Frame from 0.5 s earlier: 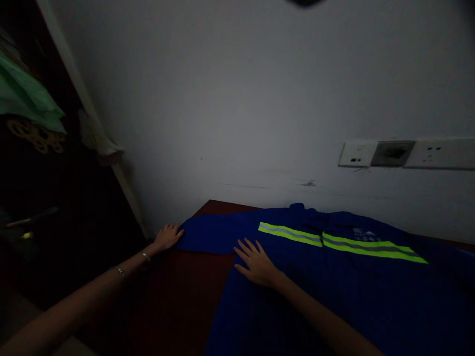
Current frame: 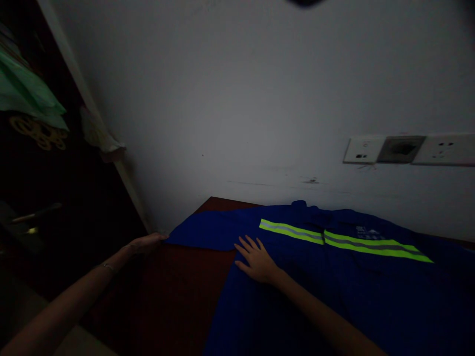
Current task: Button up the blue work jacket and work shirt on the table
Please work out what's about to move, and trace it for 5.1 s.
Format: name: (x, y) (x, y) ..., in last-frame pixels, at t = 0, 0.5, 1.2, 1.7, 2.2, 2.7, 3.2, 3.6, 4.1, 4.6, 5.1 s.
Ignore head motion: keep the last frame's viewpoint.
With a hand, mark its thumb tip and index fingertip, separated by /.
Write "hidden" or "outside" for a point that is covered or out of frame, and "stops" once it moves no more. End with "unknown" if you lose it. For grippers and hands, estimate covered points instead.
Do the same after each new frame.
blue work jacket with reflective stripes: hidden hidden (349, 316) (349, 318) (363, 353) outside (388, 354) outside outside outside outside

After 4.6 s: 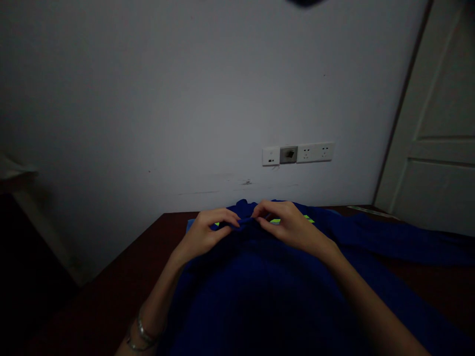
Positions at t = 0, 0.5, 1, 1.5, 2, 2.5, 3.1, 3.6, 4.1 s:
left hand: (233, 228)/(240, 230) (228, 239)/(235, 251) (220, 233)/(227, 243) (219, 228)/(226, 235) (223, 226)/(231, 230) (233, 230)/(241, 234) (232, 225)/(236, 229) (226, 221)/(231, 225) (227, 224)/(230, 228)
right hand: (261, 221)/(253, 221) (258, 226)/(248, 233) (251, 236)/(244, 233) (241, 228)/(238, 232) (239, 226)/(237, 229) (248, 223)/(248, 226) (249, 224)/(245, 225) (243, 221)/(236, 225) (251, 218)/(242, 216)

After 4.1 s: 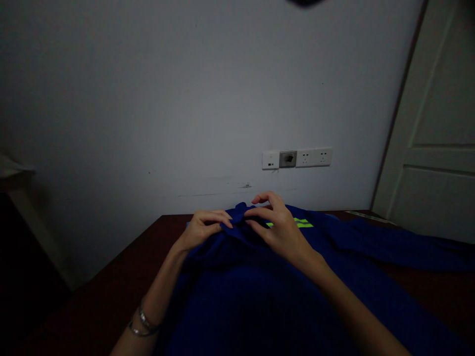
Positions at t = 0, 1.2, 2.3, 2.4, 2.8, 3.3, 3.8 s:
left hand: (227, 226)/(231, 230) (235, 232)/(241, 235) (242, 255)/(248, 240) (244, 247)/(249, 241) (233, 235)/(228, 239) (230, 234)/(229, 240) (231, 240)/(225, 242)
right hand: (251, 221)/(243, 218) (248, 232)/(236, 222) (253, 240)/(240, 233) (253, 238)/(239, 229) (250, 234)/(243, 236) (242, 237)/(236, 238) (249, 232)/(247, 236)

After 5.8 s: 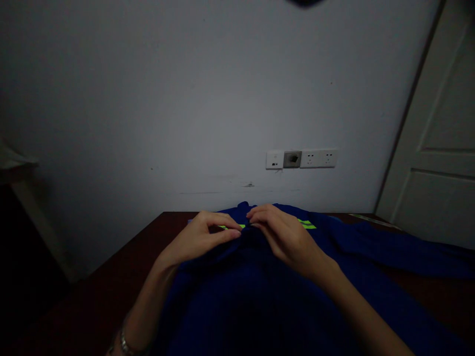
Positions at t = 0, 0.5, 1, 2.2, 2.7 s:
left hand: (240, 235)/(244, 237) (236, 233)/(239, 236) (238, 230)/(245, 230) (233, 213)/(235, 218) (240, 239)/(243, 212)
right hand: (259, 227)/(249, 227) (261, 225)/(254, 226) (257, 232)/(249, 232) (254, 231)/(245, 214) (258, 225)/(250, 215)

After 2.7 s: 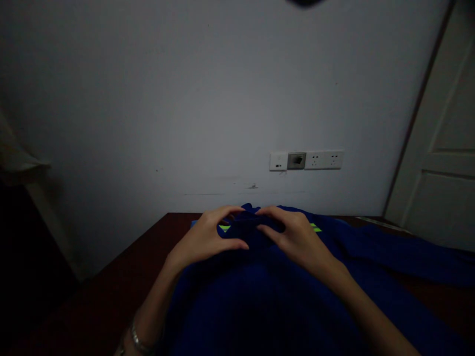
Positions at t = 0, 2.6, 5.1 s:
right hand: (261, 227)/(253, 216) (217, 277)/(214, 253) (212, 284)/(210, 261)

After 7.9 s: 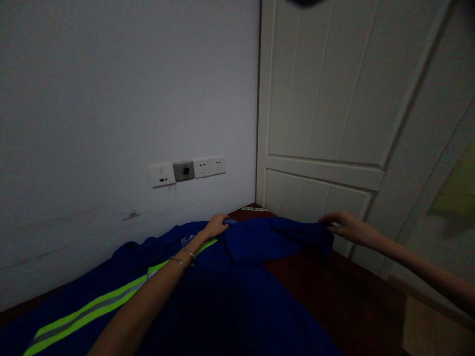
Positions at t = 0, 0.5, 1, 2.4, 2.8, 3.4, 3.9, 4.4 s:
blue work jacket with reflective stripes: (174, 311) (169, 319) (162, 320) (156, 314) (154, 315) stops
left hand: (227, 226)/(230, 218) (269, 211)/(267, 209) (225, 208)/(226, 215) (218, 213)/(219, 203) (219, 224)/(219, 210) (213, 206)/(213, 197) (215, 208)/(215, 199) (215, 204)/(219, 206)
right hand: (328, 228)/(316, 224) (265, 193)/(254, 189) (241, 274)/(211, 253) (243, 197)/(240, 179) (246, 204)/(238, 200) (236, 193)/(236, 188) (237, 198)/(233, 174) (241, 206)/(234, 198)

